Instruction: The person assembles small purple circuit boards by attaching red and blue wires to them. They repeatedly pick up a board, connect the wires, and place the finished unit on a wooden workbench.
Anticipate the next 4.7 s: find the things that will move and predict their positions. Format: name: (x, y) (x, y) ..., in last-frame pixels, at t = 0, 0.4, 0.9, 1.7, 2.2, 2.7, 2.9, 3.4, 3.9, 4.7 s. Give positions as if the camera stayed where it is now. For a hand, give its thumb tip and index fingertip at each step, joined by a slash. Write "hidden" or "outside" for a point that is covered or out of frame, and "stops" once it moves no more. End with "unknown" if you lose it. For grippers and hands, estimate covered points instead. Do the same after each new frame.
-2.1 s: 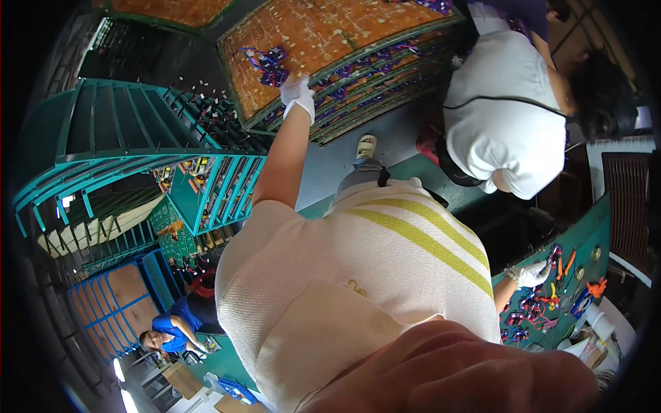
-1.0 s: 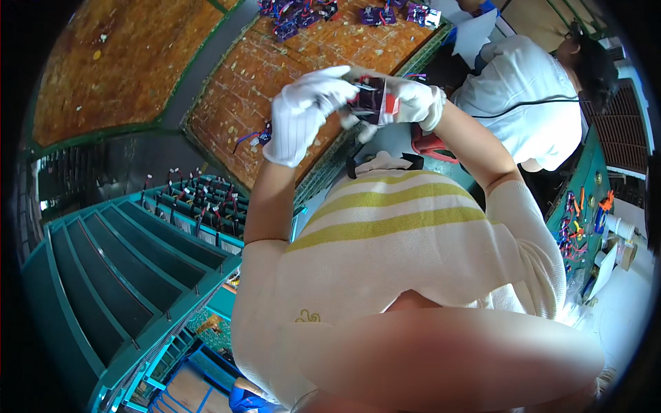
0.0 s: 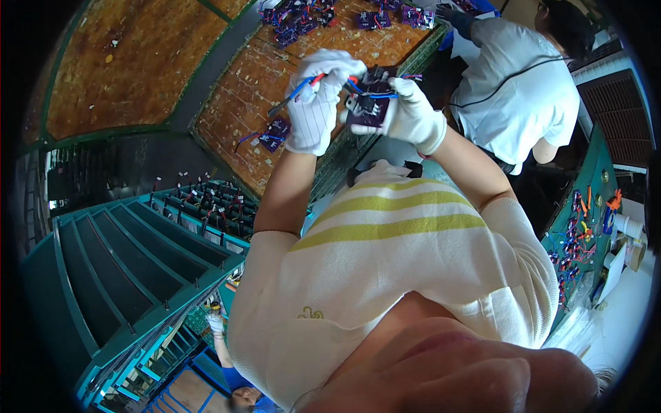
purple circuit board with wires: (370, 103) (369, 87) (339, 115) (366, 89) (386, 104) (378, 138) (365, 150) (400, 147) (366, 69) (364, 93)
left hand: (342, 70)/(349, 66) (319, 70)/(336, 68) (316, 84)/(313, 96) (283, 71)/(299, 69) (350, 78)/(374, 84) (398, 113)/(394, 111) (406, 126)/(395, 99) (421, 126)/(413, 127) (366, 42)/(383, 47) (392, 84)/(401, 73)
right hand: (392, 78)/(352, 82) (379, 110)/(367, 109) (374, 157)/(361, 109) (434, 63)/(423, 56) (481, 56)/(464, 91) (392, 61)/(381, 50) (370, 74)/(356, 50) (456, 29)/(429, 51) (387, 67)/(393, 53) (385, 69)/(372, 57)

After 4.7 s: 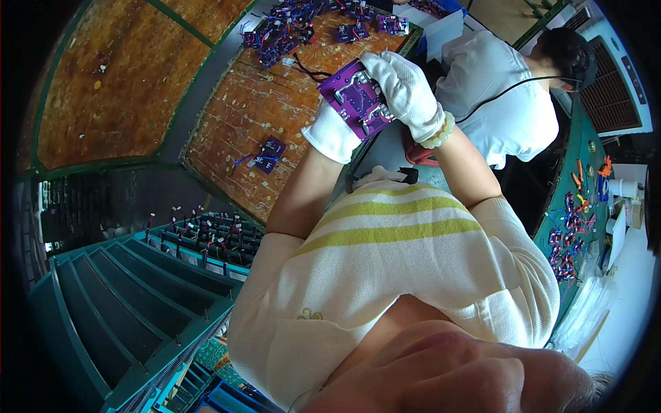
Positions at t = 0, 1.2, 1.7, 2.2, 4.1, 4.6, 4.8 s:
purple circuit board with wires: (358, 99) (383, 80) (375, 91) (370, 92) (567, 186) hidden hidden
left hand: (384, 87)/(390, 76) (387, 97)/(378, 95) (349, 95)/(364, 101) (337, 94)/(351, 96) (468, 178)/(468, 183) (359, 135)/(351, 142) (284, 144)/(273, 155)
right hand: (377, 72)/(364, 62) (415, 68)/(411, 66) (395, 79)/(396, 69) (394, 91)/(386, 84) (571, 191)/(569, 189) (554, 188)/(556, 185) (521, 194)/(519, 192)

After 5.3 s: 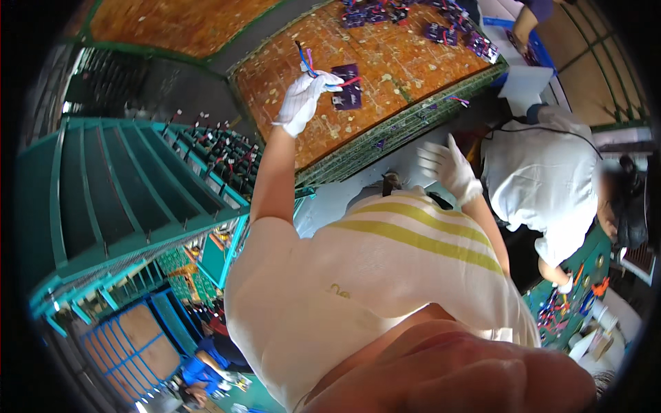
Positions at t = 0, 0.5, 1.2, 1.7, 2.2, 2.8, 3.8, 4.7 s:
purple circuit board with wires: (346, 87) (435, 155) (514, 298) (500, 349) (515, 336) (494, 344) (498, 327) (509, 340)
left hand: (325, 79)/(333, 81) (394, 111)/(406, 122) (526, 236)/(528, 242) (527, 324)/(521, 314) (527, 287)/(517, 288) (479, 335)/(495, 322) (490, 295)/(485, 290) (493, 321)/(515, 303)
right hand: (452, 142)/(428, 146) (443, 148)/(417, 121) (489, 294)/(483, 295) (516, 317)/(500, 305) (509, 313)/(527, 321) (499, 324)/(502, 299) (497, 320)/(502, 313) (527, 344)/(538, 330)

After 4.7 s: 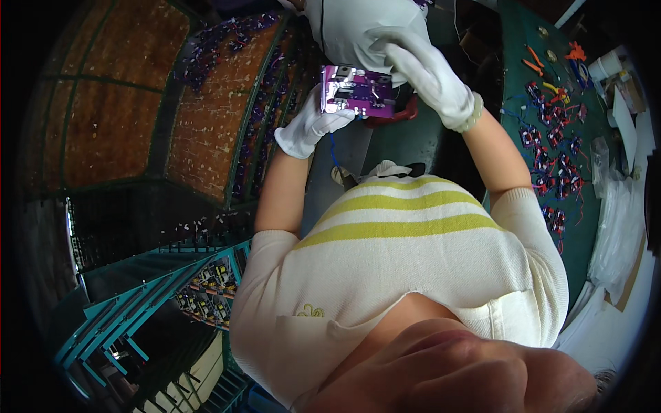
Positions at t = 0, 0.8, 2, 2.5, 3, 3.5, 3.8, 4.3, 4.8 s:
purple circuit board with wires: (357, 92) (366, 120) (362, 88) (365, 93) (363, 93) (333, 95) (332, 98) (336, 105) (381, 97)
left hand: (352, 111)/(361, 81) (351, 133)/(360, 97) (322, 72)/(339, 80) (320, 73)/(339, 77) (313, 69)/(333, 67) (278, 86)/(296, 84) (274, 88)/(299, 84) (335, 98)/(340, 74) (352, 79)/(382, 88)
right hand: (386, 69)/(380, 52) (362, 74)/(347, 82) (385, 56)/(375, 56) (391, 60)/(382, 60) (375, 96)/(369, 63) (374, 131)/(365, 80) (374, 131)/(370, 86) (370, 129)/(365, 122) (454, 125)/(445, 119)

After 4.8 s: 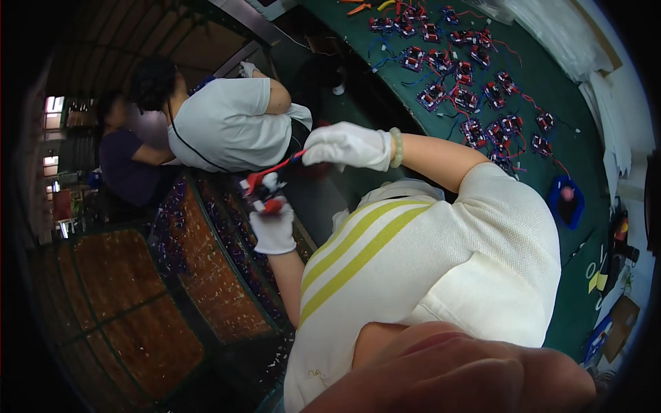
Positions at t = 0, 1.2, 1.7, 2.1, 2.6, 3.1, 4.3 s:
purple circuit board with wires: (263, 193) (367, 42) hidden hidden hidden hidden hidden
bunch of purple circuit boards: hidden hidden (171, 262) (171, 262) (178, 251) (211, 282) (219, 290)
left hand: (243, 195)/(265, 179) (279, 278)/(278, 274) (185, 257)/(190, 274) (170, 244)/(153, 261) (173, 246)/(174, 247) (200, 284)/(202, 283) (230, 287)/(232, 288)
right hand: (314, 160)/(309, 160) (361, 50)/(364, 42) (325, 151)/(323, 147) (359, 181)/(359, 177) (334, 196)/(335, 192) (299, 201)/(300, 197) (219, 278)/(214, 271)

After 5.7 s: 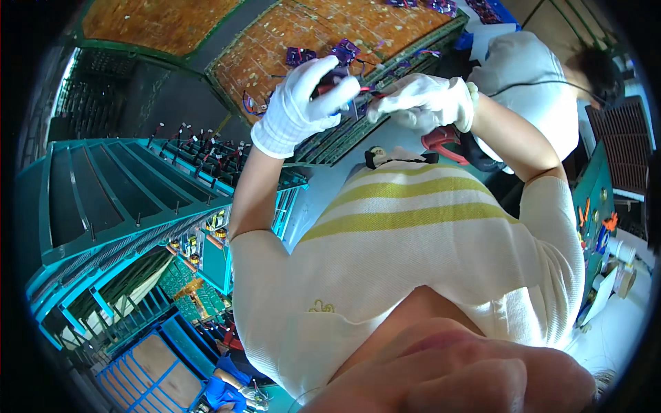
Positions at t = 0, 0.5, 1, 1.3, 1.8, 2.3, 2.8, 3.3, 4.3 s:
purple circuit board with wires: (339, 93) (432, 187) (441, 180) (446, 182) (402, 177) (425, 233) (420, 224) (408, 225) (398, 192)
left hand: (340, 97)/(354, 78) (428, 161)/(447, 149) (450, 198)/(458, 176) (456, 206)/(455, 192) (405, 200)/(401, 186) (425, 221)/(411, 214) (406, 187)/(410, 174) (389, 198)/(382, 173) (343, 180)/(374, 169)
right hand: (397, 112)/(379, 116) (478, 136)/(458, 124) (469, 171)/(462, 120) (500, 172)/(511, 109) (446, 202)/(439, 188) (467, 195)/(453, 191) (436, 220)/(442, 198) (411, 219)/(409, 209) (479, 168)/(465, 191)

